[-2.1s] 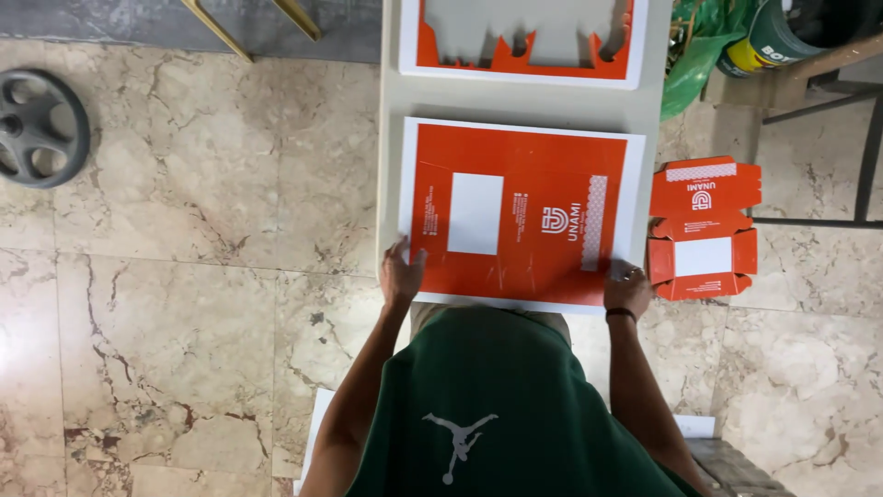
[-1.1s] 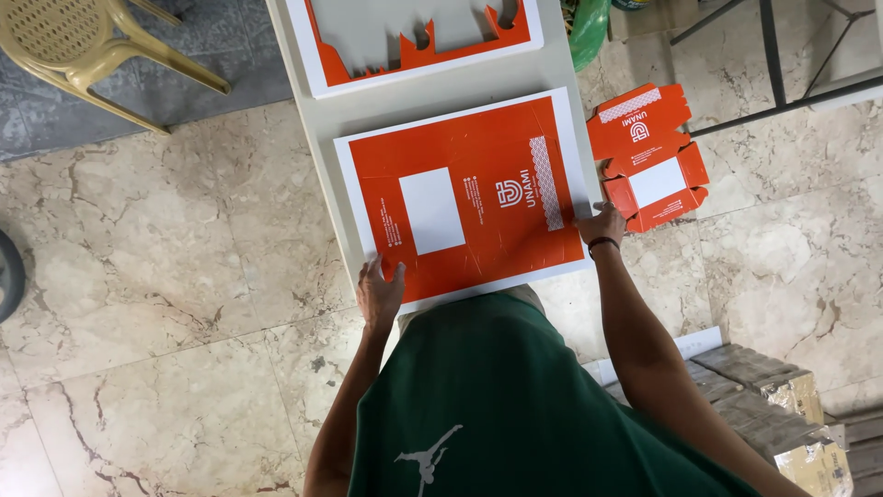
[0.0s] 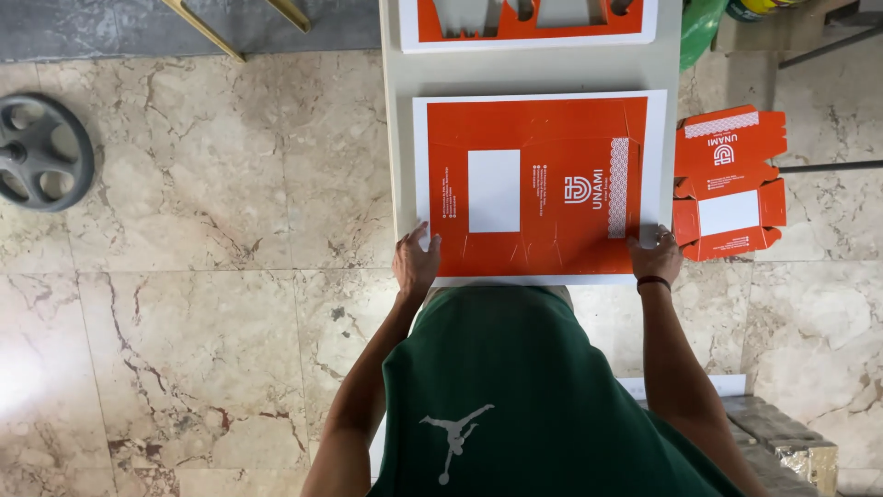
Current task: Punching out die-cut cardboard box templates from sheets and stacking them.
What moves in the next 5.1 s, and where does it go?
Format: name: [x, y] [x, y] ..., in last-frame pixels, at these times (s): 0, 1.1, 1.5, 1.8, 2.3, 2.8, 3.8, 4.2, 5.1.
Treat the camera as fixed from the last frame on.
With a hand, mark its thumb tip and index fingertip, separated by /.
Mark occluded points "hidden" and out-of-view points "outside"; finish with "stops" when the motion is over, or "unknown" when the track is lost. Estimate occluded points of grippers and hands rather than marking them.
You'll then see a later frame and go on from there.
orange die-cut cardboard sheet with white border: [538, 188] [537, 186] [544, 185] [540, 187] [537, 186] [539, 188] [555, 216] [547, 226] [586, 214]
left hand: [438, 236]/[427, 222] [438, 234]/[430, 221] [432, 236]/[418, 223] [431, 236]/[420, 223] [431, 238]/[420, 225] [430, 239]/[420, 225] [440, 298]/[442, 289] [417, 299]/[406, 285] [593, 245]/[585, 189]
right hand: [631, 240]/[658, 227] [629, 241]/[658, 231] [631, 237]/[659, 230] [629, 237]/[658, 229] [629, 238]/[656, 231] [629, 239]/[655, 227] [673, 288]/[639, 299] [623, 285]/[611, 280] [624, 282]/[642, 306]

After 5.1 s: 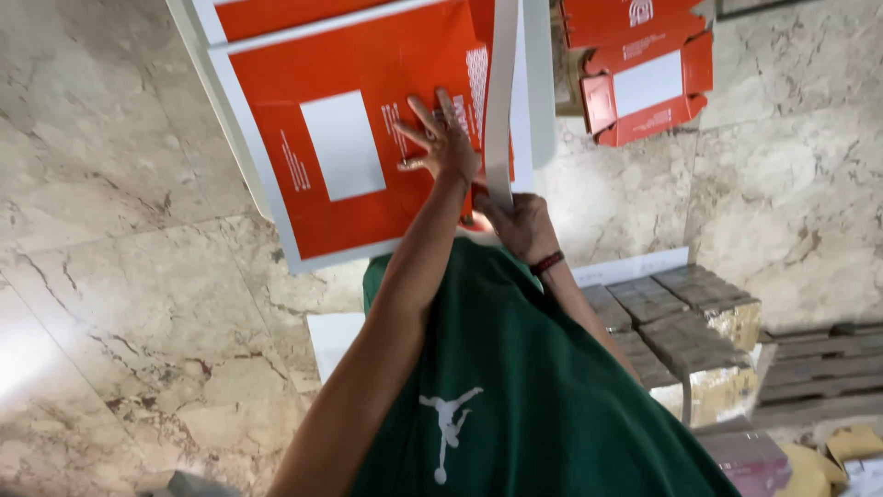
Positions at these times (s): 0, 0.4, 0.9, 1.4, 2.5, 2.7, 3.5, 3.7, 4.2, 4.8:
orange die-cut cardboard sheet with white border: [386, 131] [391, 133] [391, 126] [389, 124] [420, 139] [420, 140] [418, 134] [418, 136] [411, 139] [413, 142]
left hand: [464, 152]/[438, 86] [462, 156]/[459, 67] [456, 145]/[461, 85] [446, 139]/[470, 67] [426, 183]/[479, 175] [444, 197]/[484, 150] [382, 197]/[415, 156] [365, 225]/[395, 167] [361, 213]/[397, 160] [394, 210]/[401, 131]
right hand: [480, 197]/[504, 219] [536, 73]/[531, 85] [447, 19]/[504, 14] [588, 81]/[590, 87] [462, 210]/[452, 220] [464, 203]/[451, 221] [467, 205]/[455, 228] [402, 215]/[397, 223] [377, 232]/[393, 266] [384, 238]/[391, 268]

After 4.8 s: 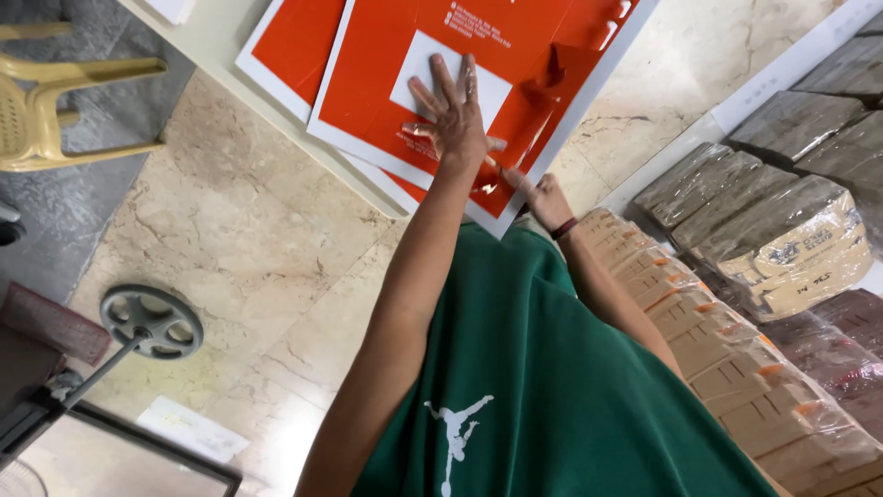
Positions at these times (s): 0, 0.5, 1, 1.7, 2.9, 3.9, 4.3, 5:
orange die-cut cardboard sheet with white border: [483, 55] [494, 35] [546, 75] [466, 64] [433, 37] [471, 35] [471, 23] [463, 37]
left hand: [501, 144]/[465, 55] [434, 67]/[401, 14] [462, 171]/[459, 178] [561, 179]/[566, 154] [584, 31]/outside [610, 41]/outside [586, 38]/outside [524, 112]/[496, 43]
right hand: [508, 172]/[532, 198] [515, 166]/[512, 165] [676, 119]/[665, 114] outside outside [630, 27]/[630, 55] [627, 15]/[616, 28] [535, 92]/[532, 105]

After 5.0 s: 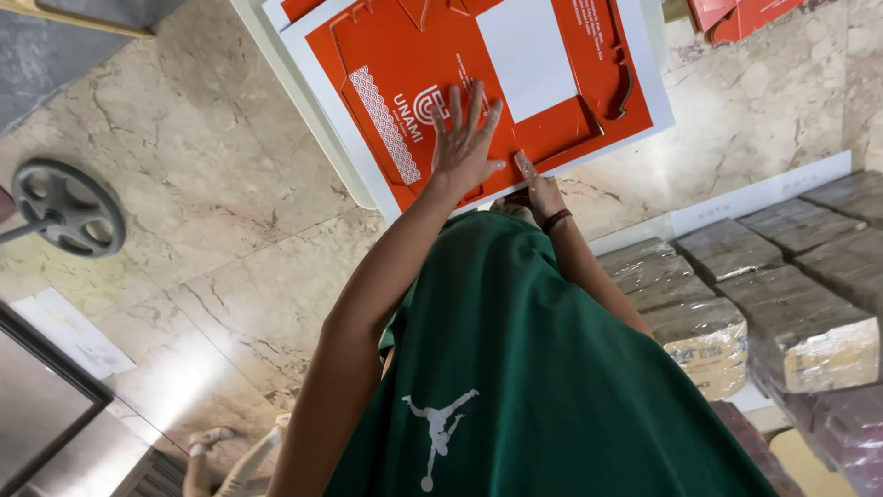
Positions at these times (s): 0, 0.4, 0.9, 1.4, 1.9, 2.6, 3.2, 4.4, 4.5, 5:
orange die-cut cardboard sheet with white border: [472, 80] [471, 86] [469, 85] [476, 78] [467, 79] [465, 75] [467, 64] [470, 69] [472, 63] [438, 33]
left hand: [502, 165]/[497, 97] [503, 157]/[489, 74] [490, 144]/[497, 72] [502, 143]/[475, 63] [490, 135]/[461, 69] [405, 196]/[364, 190] [386, 150]/[343, 154] [382, 154]/[341, 144] [381, 154]/[345, 141] [340, 168]/[285, 152]
right hand: [515, 153]/[511, 161] [514, 155]/[514, 173] [516, 151]/[511, 161] [518, 149]/[513, 172] [518, 154]/[512, 176] [613, 84]/[639, 64] [606, 20]/[643, 2] [598, 21]/outside [608, 14]/outside outside

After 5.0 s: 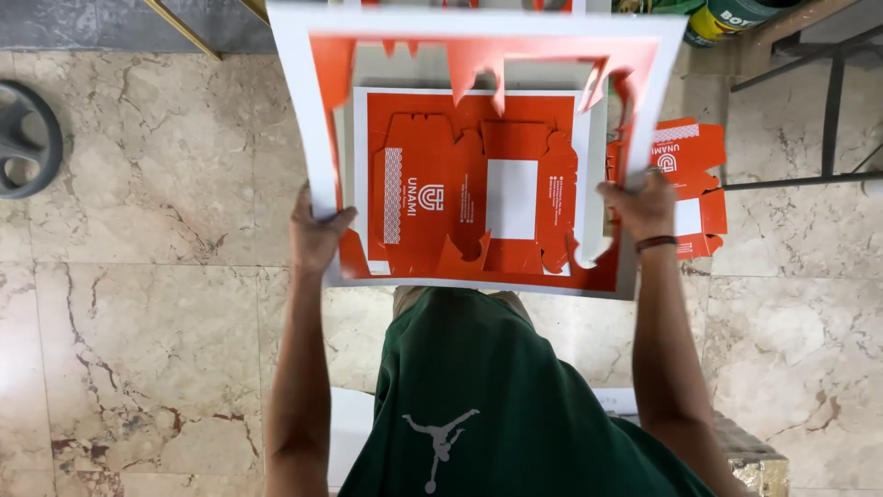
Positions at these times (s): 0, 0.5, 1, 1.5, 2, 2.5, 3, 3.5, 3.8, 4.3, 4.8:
orange die-cut cardboard sheet with white border: [476, 159] [469, 201] [479, 198] [477, 32] outside outside outside outside stops
orange UNAMI box template: [476, 197] [470, 203] [479, 198] [476, 216] [476, 216] [476, 216] [476, 216] [471, 188] [471, 189] [471, 189] [466, 196]
left hand: [362, 208]/[324, 178] [384, 237]/[354, 215] [375, 228]/[349, 203] [358, 57]/[326, 21] outside outside [394, 45]/[411, 19] [400, 130]/[388, 101] [402, 210]/[378, 177] [408, 215]/[386, 179] [406, 203]/[381, 169]
right hand: [599, 191]/[633, 184] [569, 212]/[595, 212] [590, 204]/[608, 198] [598, 29]/[621, 16] outside outside [527, 44]/[526, 27] [542, 94]/[506, 97] [605, 347]/[549, 338] [407, 465]/[402, 435] [527, 213]/[552, 201]

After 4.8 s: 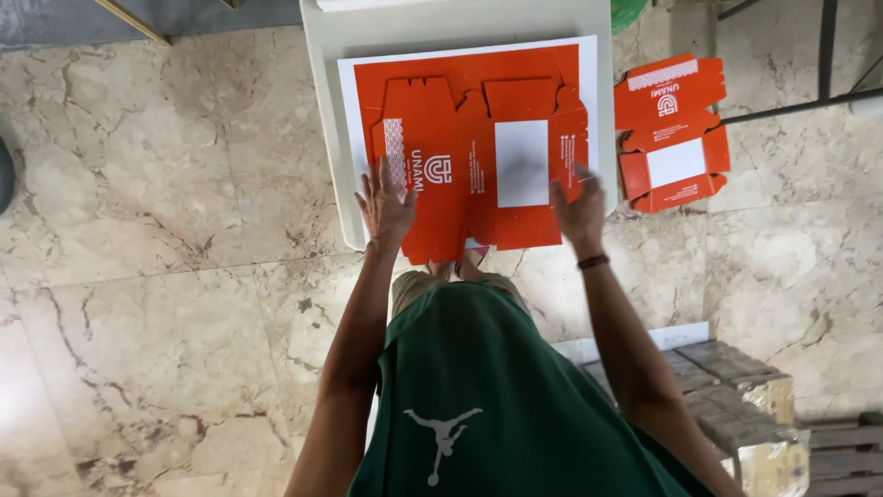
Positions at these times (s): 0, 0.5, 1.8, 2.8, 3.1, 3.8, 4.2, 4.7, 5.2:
orange UNAMI box template: [480, 166] [491, 166] [503, 126] [723, 133] [727, 113] [674, 122] [686, 115] stops
left hand: [417, 182]/[384, 148] [412, 169]/[390, 162] [392, 123]/[365, 74] [705, 46]/[717, 26] [716, 71]/[709, 38] [466, 106]/[446, 74] [368, 167]/[356, 157] [396, 175]/[374, 166] [420, 182]/[390, 163]
right hand: [548, 176]/[573, 160] [579, 166]/[606, 154] [633, 166]/[620, 156] [758, 206]/[756, 210] [687, 219]/[679, 232] [708, 170]/[710, 192] [655, 170]/[654, 172] [589, 186]/[604, 183] [583, 184]/[603, 180]

